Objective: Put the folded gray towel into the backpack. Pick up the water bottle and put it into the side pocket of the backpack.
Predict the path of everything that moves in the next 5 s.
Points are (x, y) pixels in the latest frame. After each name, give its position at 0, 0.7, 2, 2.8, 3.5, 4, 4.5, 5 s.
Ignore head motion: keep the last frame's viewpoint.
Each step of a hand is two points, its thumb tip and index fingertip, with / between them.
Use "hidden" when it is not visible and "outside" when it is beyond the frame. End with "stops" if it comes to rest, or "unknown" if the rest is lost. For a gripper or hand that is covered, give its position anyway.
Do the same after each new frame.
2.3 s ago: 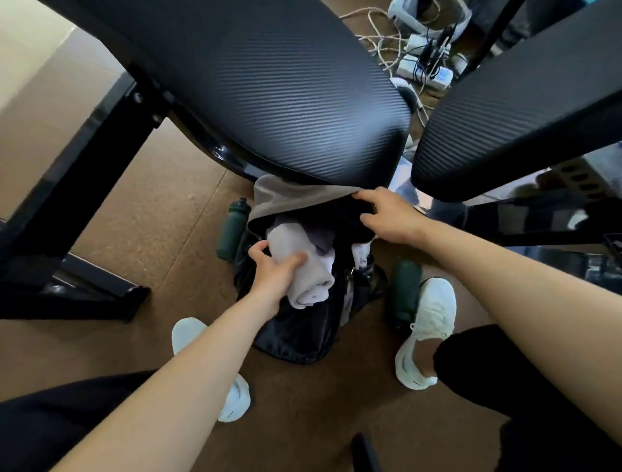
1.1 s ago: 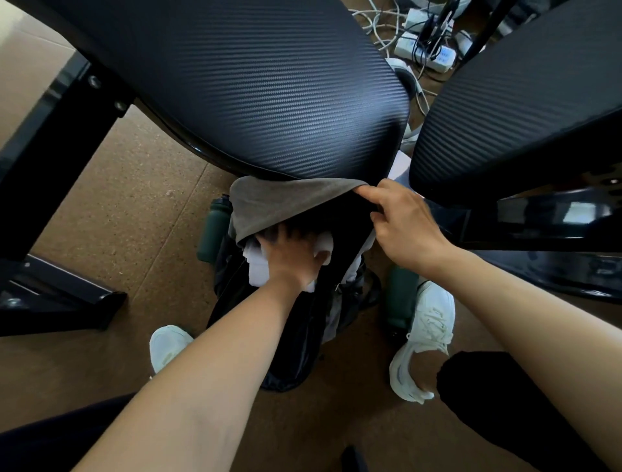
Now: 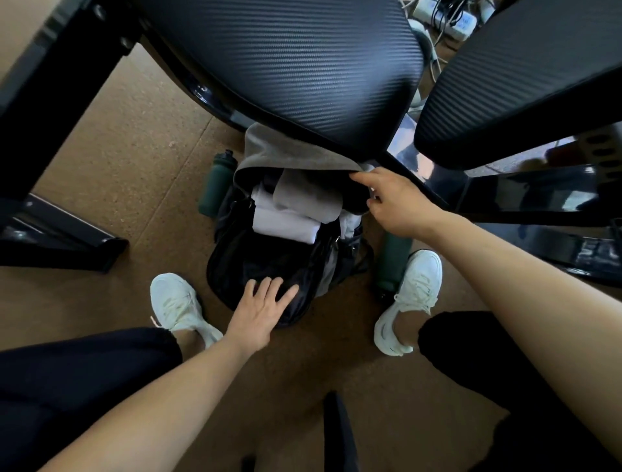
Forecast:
gray and black backpack: (290, 229) (305, 223) (297, 225) (315, 207) (317, 202) (309, 209) stops
green water bottle with black cap: (392, 263) (392, 263) (392, 263) (392, 263) (386, 257) (414, 248) (434, 225) (423, 187)
left hand: (269, 330)/(290, 281) (297, 191)/(310, 144) (235, 170)/(250, 162) (322, 195)/(330, 179) (331, 227)/(339, 178) (358, 231)/(376, 191) (385, 224)/(366, 191) (367, 204)/(365, 206)
right hand: (372, 199)/(353, 171) (356, 207)/(335, 185) (327, 111)/(315, 115) (390, 260)/(403, 254) (369, 266)/(403, 267) (413, 234)/(439, 219) (445, 201)/(432, 190) (436, 195)/(414, 182)

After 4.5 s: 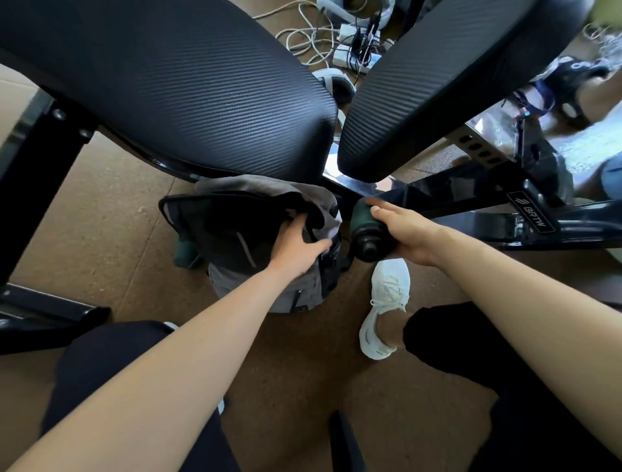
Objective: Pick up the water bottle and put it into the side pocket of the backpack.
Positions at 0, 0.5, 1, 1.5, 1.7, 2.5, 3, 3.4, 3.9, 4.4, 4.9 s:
gray and black backpack: (262, 241) (263, 240) (260, 244) (266, 237) (265, 236) (211, 248) (209, 247) (210, 247) (219, 249) stops
green water bottle with black cap: (369, 230) (350, 200) (364, 225) (390, 235) (386, 242) (293, 318) (305, 311) (299, 263) (303, 272) (316, 277) (285, 276)
left hand: (332, 238)/(312, 214) (315, 225)/(316, 227) (307, 236)/(313, 231) (342, 231)/(321, 233) (318, 233)/(318, 236) (245, 260)/(251, 260) (229, 254)/(235, 260) (234, 260)/(237, 261) (249, 263)/(251, 267) (256, 261)/(257, 265) (267, 262)/(269, 269)
right hand: (374, 209)/(364, 202) (364, 205)/(345, 199) (349, 241)/(362, 215) (370, 247)/(382, 218) (377, 265)/(376, 231) (317, 338)/(288, 301) (328, 334)/(309, 300) (307, 253)/(311, 240) (313, 259)/(322, 266) (311, 273)/(333, 271) (296, 292)/(296, 262)

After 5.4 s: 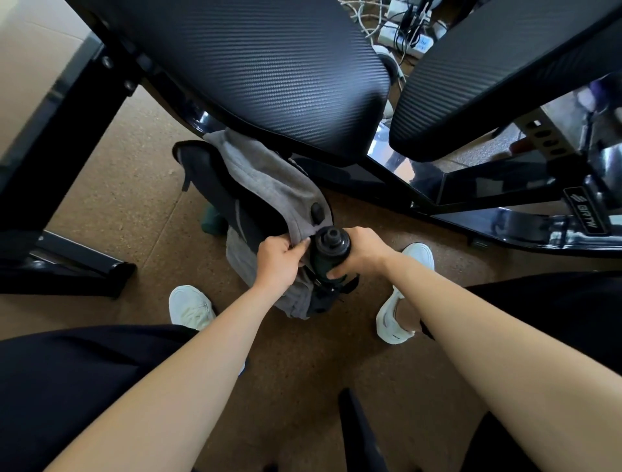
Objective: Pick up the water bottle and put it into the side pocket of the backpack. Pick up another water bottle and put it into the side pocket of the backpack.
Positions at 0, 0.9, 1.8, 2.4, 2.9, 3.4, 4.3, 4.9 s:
gray and black backpack: (266, 224) (266, 219) (270, 219) (277, 230) (277, 224) (289, 216) (281, 205) (281, 194)
green water bottle with black cap: (330, 255) (332, 249) (336, 257) (344, 253) (344, 253) hidden hidden hidden
green water bottle with black cap: (214, 220) (214, 220) (214, 220) (214, 220) (214, 220) (214, 220) (214, 220) (217, 201)
left hand: (306, 239)/(304, 253) (302, 232)/(303, 243) (316, 236)/(319, 243) (237, 202)/(238, 199) (221, 193)/(223, 175) (261, 210)/(270, 193) (201, 223)/(198, 213) (222, 224)/(200, 213)
right hand: (330, 278)/(331, 250) (324, 259)/(341, 222) (338, 271)/(341, 239) (300, 194)/(300, 179) (337, 169)/(328, 170) (314, 178)/(297, 150) (246, 200)/(246, 186) (258, 203)/(254, 190)

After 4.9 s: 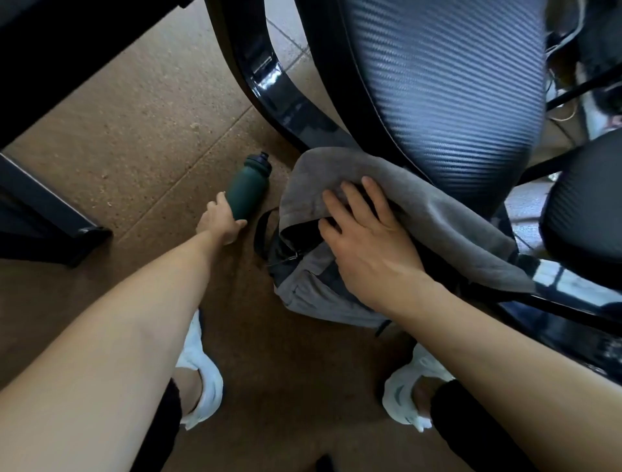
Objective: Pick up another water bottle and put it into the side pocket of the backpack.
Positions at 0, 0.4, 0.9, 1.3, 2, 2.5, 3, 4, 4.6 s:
gray and black backpack: (374, 243) (382, 256) (404, 311) (438, 327) (381, 318) (377, 306) (373, 311) (387, 300) (384, 301)
green water bottle with black cap: (247, 189) (226, 196) (214, 220) (301, 226) (330, 244) (325, 246) (276, 262) (309, 264) (287, 270)
left hand: (245, 221)/(220, 196) (242, 213)/(222, 220) (268, 275)/(231, 235) (345, 277)/(311, 237) (292, 266)/(285, 254) (301, 246)/(285, 247) (278, 264)/(287, 264) (278, 269)/(274, 264) (268, 273)/(274, 271)
right hand: (340, 247)/(331, 218) (343, 240)/(331, 213) (376, 297)/(383, 276) (347, 300)/(358, 272) (297, 223)/(321, 150) (298, 245)/(303, 170) (270, 265)/(277, 188) (304, 263)/(300, 196) (308, 281)/(315, 226)

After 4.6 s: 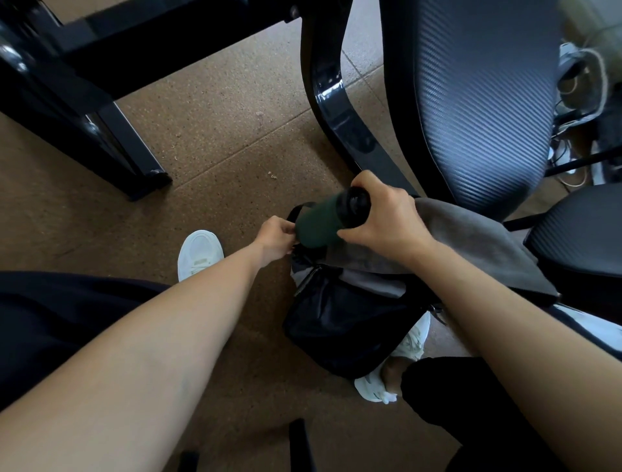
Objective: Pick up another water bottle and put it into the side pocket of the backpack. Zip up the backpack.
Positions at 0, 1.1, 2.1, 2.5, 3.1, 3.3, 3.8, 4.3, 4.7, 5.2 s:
gray and black backpack: (387, 282) (390, 282) (402, 288) (409, 287) (411, 290) (411, 295) (393, 294) (427, 304) (430, 287) (419, 269)
green water bottle with black cap: (329, 218) (331, 238) (357, 233) (356, 233) (347, 236) (346, 245) stops
left hand: (297, 238)/(302, 239) (302, 231)/(301, 229) (348, 238)/(342, 202) (343, 235)/(333, 209) (328, 246)/(324, 209) (298, 259)/(284, 228) (320, 306)/(297, 288) (346, 306)/(348, 307) (355, 262)/(358, 268) (314, 231)/(318, 233)
right hand: (340, 232)/(356, 194) (326, 250)/(341, 210) (386, 189)/(400, 197) (394, 188)/(404, 194) (398, 187)/(402, 192) (404, 225)/(406, 194) (485, 284)/(488, 228) (470, 313)/(471, 268) (440, 329)/(448, 315) (491, 251)/(486, 251)

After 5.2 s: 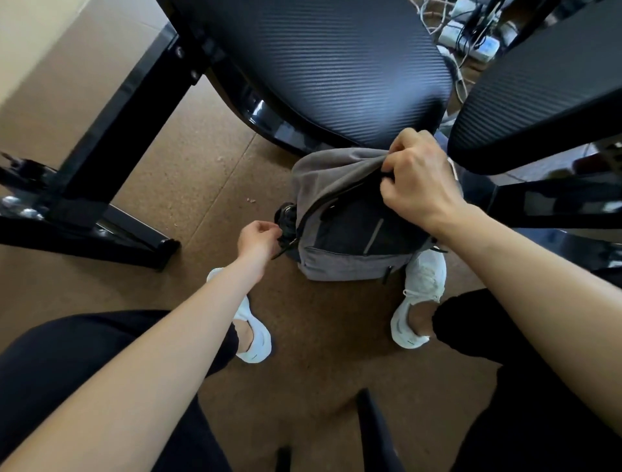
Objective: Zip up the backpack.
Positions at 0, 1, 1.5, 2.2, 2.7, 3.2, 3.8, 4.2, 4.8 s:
gray and black backpack: (360, 216) (362, 218) (365, 219) (362, 211) (355, 209) (362, 212) (373, 215) stops
left hand: (274, 228)/(277, 227) (297, 247)/(297, 250) (290, 222)/(286, 239) (316, 173)/(316, 193) (317, 187)/(317, 192) (315, 200)/(311, 189) (346, 191)/(345, 161) (396, 188)/(389, 176) (429, 192)/(422, 164)
right hand: (393, 173)/(392, 175) (381, 171)/(380, 168) (385, 173)/(384, 171) (337, 203)/(342, 177) (318, 196)/(325, 196) (326, 189)/(331, 194) (427, 166)/(422, 170) (437, 176)/(432, 180) (445, 194)/(444, 203)

